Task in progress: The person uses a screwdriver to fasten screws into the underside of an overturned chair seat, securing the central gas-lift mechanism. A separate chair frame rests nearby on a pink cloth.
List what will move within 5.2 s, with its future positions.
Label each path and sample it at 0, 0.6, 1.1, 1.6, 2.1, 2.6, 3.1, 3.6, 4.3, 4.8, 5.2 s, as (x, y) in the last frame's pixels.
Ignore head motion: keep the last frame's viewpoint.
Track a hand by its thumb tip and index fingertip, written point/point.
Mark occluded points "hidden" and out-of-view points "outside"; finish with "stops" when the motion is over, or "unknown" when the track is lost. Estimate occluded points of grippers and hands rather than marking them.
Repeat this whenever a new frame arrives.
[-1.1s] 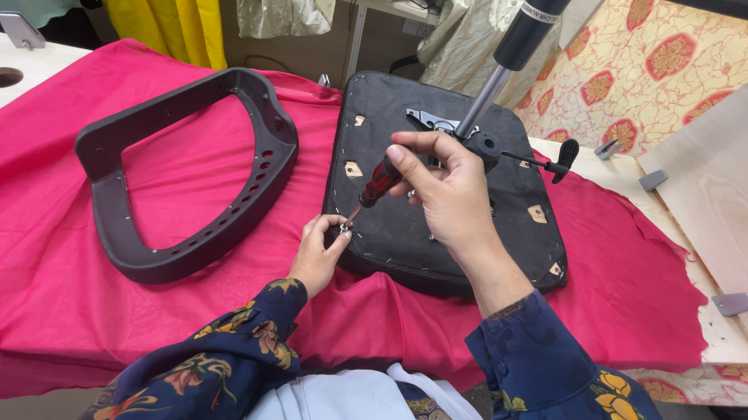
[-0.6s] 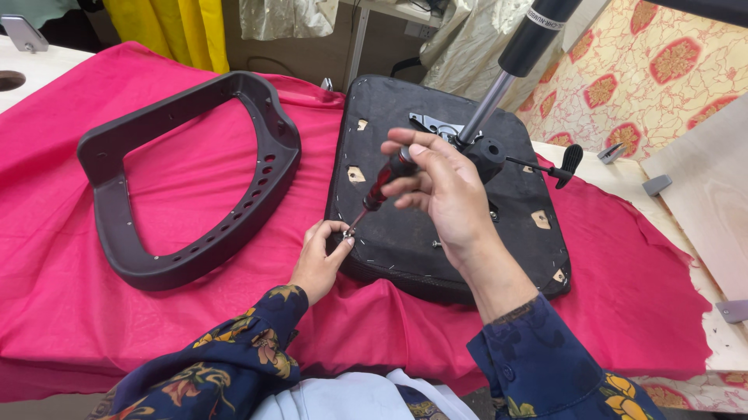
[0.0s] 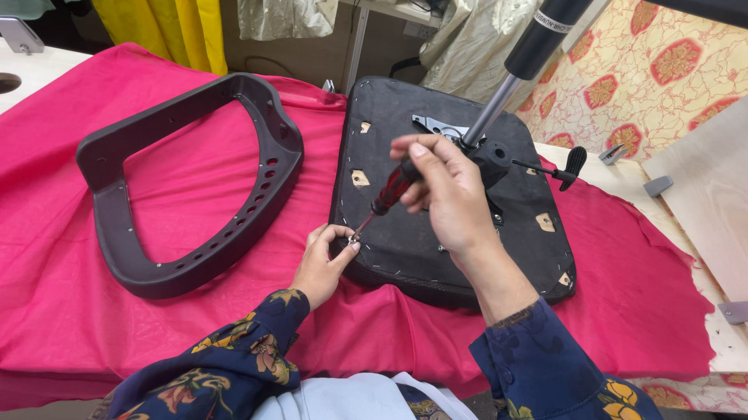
right hand: (417, 149)/(402, 144) (414, 150)/(402, 148) (411, 165)/(422, 154) (408, 170)/(419, 162) (429, 165)/(414, 148) (417, 160)/(416, 160) (391, 158)/(412, 163) (417, 148)/(399, 134) (401, 147)/(384, 136) (389, 164)/(404, 164) (413, 159)/(405, 161)

